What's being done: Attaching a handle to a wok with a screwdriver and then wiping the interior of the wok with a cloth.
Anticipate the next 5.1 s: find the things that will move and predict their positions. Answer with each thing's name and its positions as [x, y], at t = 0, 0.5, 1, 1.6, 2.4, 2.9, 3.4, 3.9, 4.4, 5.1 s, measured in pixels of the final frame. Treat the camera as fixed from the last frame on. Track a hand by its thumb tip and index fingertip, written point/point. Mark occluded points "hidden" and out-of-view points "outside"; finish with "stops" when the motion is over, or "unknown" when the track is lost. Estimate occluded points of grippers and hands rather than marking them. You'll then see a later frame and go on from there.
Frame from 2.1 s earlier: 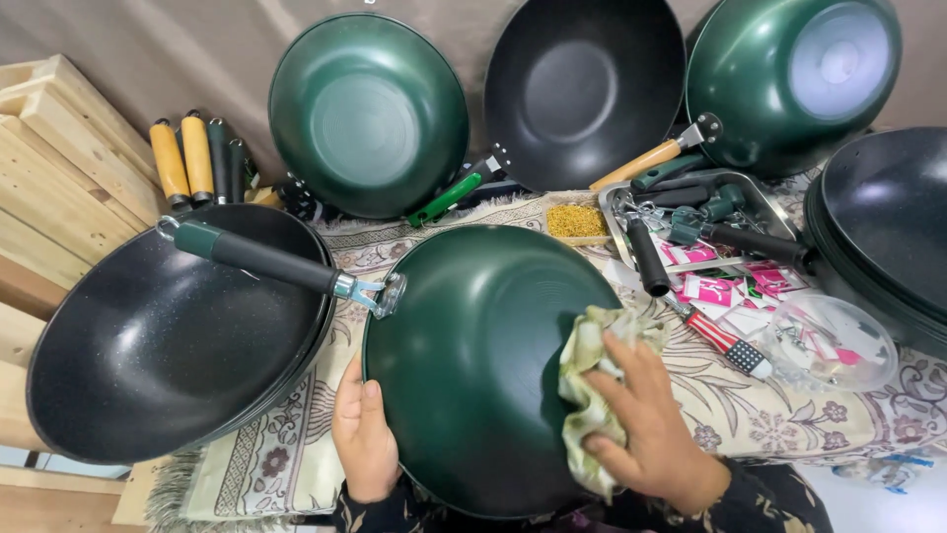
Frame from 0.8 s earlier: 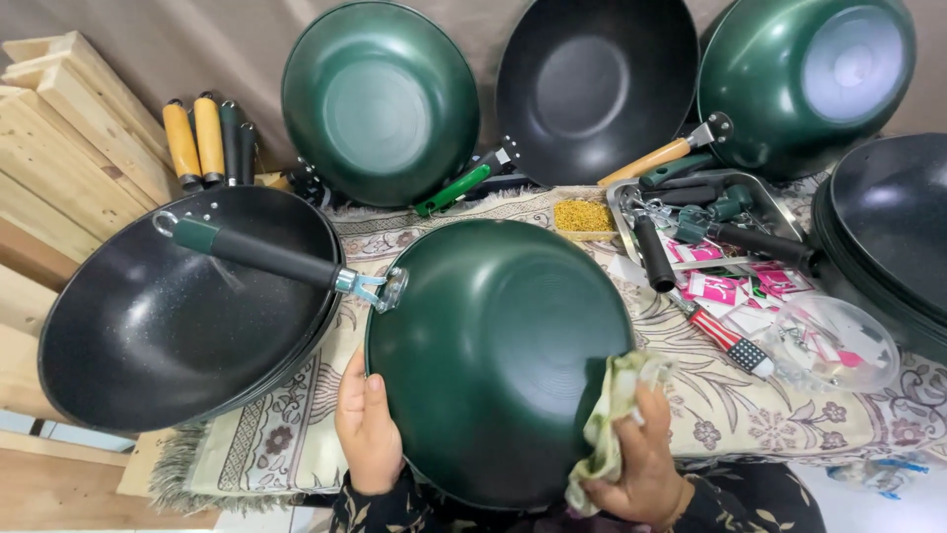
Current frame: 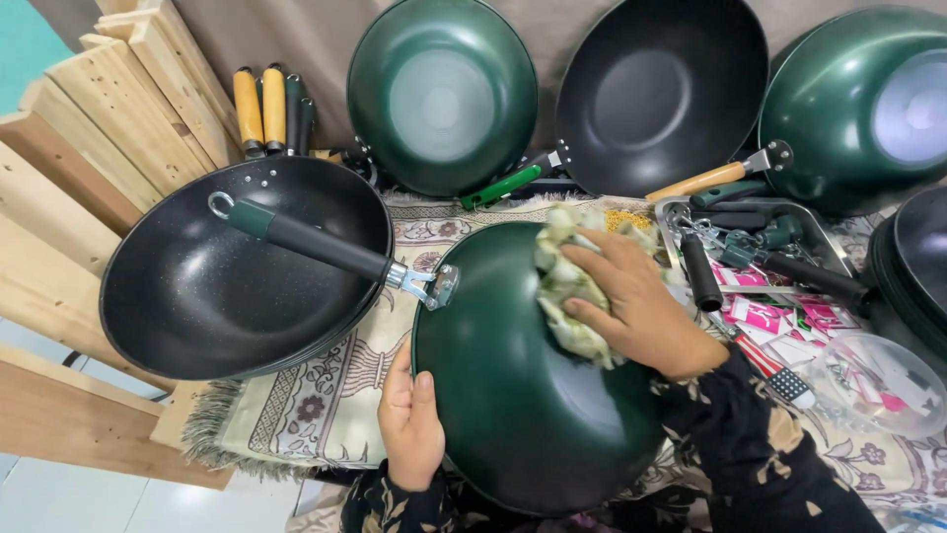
green wok with black and green handle: [536, 370] [542, 370] [550, 369] [543, 368] [542, 366] [533, 367] [556, 352] [540, 366] [531, 362] [539, 367]
pale green patterned cloth: [574, 289] [614, 434] [521, 300] [677, 334] [548, 311] [635, 396] [505, 378] [622, 271] [645, 424] [497, 294]
left hand: [429, 376]/[422, 335] [429, 373]/[424, 336] [439, 395]/[424, 347] [426, 377]/[420, 337] [430, 377]/[421, 334] [421, 366]/[416, 332] [456, 399]/[424, 341] [431, 386]/[417, 345] [422, 370]/[412, 335] [435, 383]/[421, 341]
right hand: [571, 306]/[564, 250] [578, 509]/[588, 452] [509, 338]/[491, 268] [651, 319]/[639, 277] [540, 360]/[527, 289] [624, 442]/[623, 375] [488, 466]/[461, 396] [622, 255]/[616, 262] [615, 472]/[640, 413] [484, 323]/[472, 268]

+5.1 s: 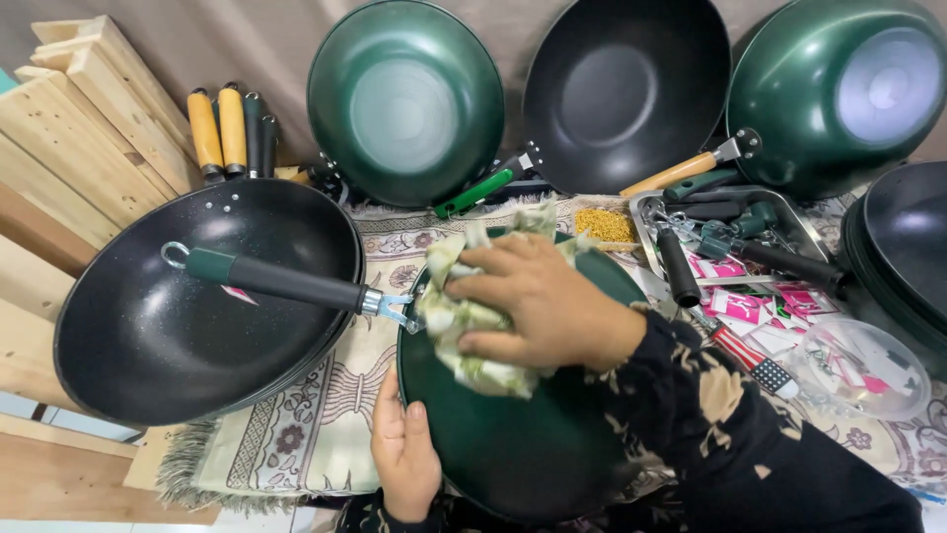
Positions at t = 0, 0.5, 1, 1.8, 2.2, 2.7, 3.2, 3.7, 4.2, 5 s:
pale green patterned cloth: [476, 314] [641, 320] [576, 436] [547, 265] [655, 342] [577, 451] [484, 362] [614, 315] [660, 392] [473, 394]
left hand: [421, 407]/[404, 364] [418, 402]/[403, 363] [419, 401]/[404, 361] [419, 415]/[399, 372] [417, 406]/[403, 365] [418, 404]/[407, 363] [423, 412]/[407, 366] [421, 411]/[404, 370] [416, 406]/[406, 366] [441, 434]/[421, 377]
right hand: [464, 345]/[449, 288] [647, 318]/[639, 292] [547, 513]/[550, 460] [543, 258]/[540, 237] [652, 335]/[645, 311] [552, 522]/[556, 480] [470, 430]/[448, 357] [615, 319]/[613, 279] [663, 395]/[665, 351] [472, 463]/[439, 406]

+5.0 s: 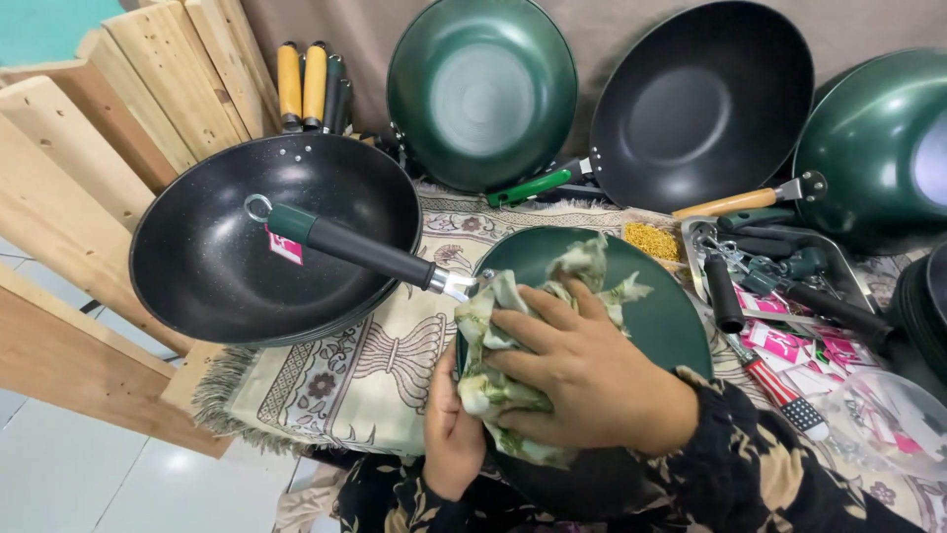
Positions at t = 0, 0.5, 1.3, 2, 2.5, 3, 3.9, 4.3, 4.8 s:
green wok with black and green handle: [584, 367] [591, 402] [606, 391] [607, 393] [599, 390] [629, 390] [710, 406] [715, 425] [645, 426]
pale green patterned cloth: [525, 355] [584, 292] [662, 454] [701, 331] [722, 466] [747, 503] [905, 488] [934, 525] [824, 444]
left hand: [477, 393]/[466, 337] [489, 396]/[478, 352] [500, 384]/[492, 339] [502, 392]/[490, 344] [494, 379]/[489, 340] [547, 389]/[529, 331] [571, 399]/[548, 337] [561, 429]/[546, 364] [544, 397]/[544, 343]
right hand: [512, 419]/[492, 359] [576, 285]/[571, 262] [623, 511]/[641, 444] [687, 348]/[691, 291] [703, 499]/[737, 436] [744, 489]/[733, 448] [851, 511]/[877, 473] [862, 497]/[886, 472] [802, 459]/[815, 432]

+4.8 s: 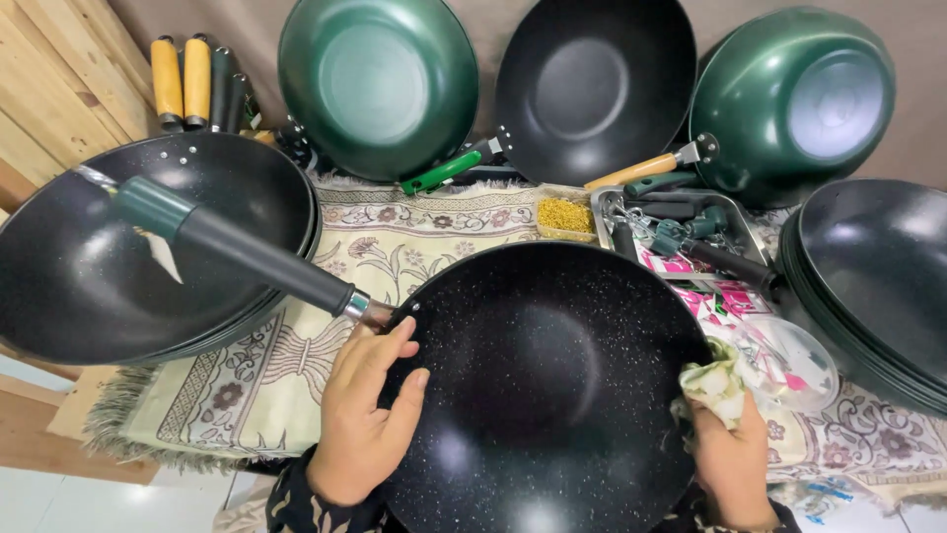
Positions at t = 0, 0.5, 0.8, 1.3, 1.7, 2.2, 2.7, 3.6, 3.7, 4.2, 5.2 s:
green wok with black and green handle: [540, 392] [529, 400] [534, 403] [560, 397] [523, 371] [518, 366] [529, 379] [546, 373] [547, 378] [533, 380] [545, 384]
pale green patterned cloth: [713, 385] [695, 383] [702, 385] [753, 418] [695, 386] [570, 280] [519, 268] [449, 420] [440, 440] [450, 342] [449, 441]
left hand: [421, 379]/[412, 324] [399, 420]/[374, 364] [402, 442]/[369, 377] [423, 418]/[405, 342] [414, 418]/[410, 340] [406, 410]/[414, 337] [413, 412]/[414, 340] [407, 400]/[416, 337] [408, 402]/[417, 338] [388, 400]/[405, 342] [395, 408]/[404, 351]
right hand: [695, 402]/[706, 375] [687, 403]/[691, 376] [695, 411]/[701, 374] [728, 413]/[749, 398] [679, 417]/[699, 358] [556, 329]/[548, 264] [533, 311]/[487, 268] unknown

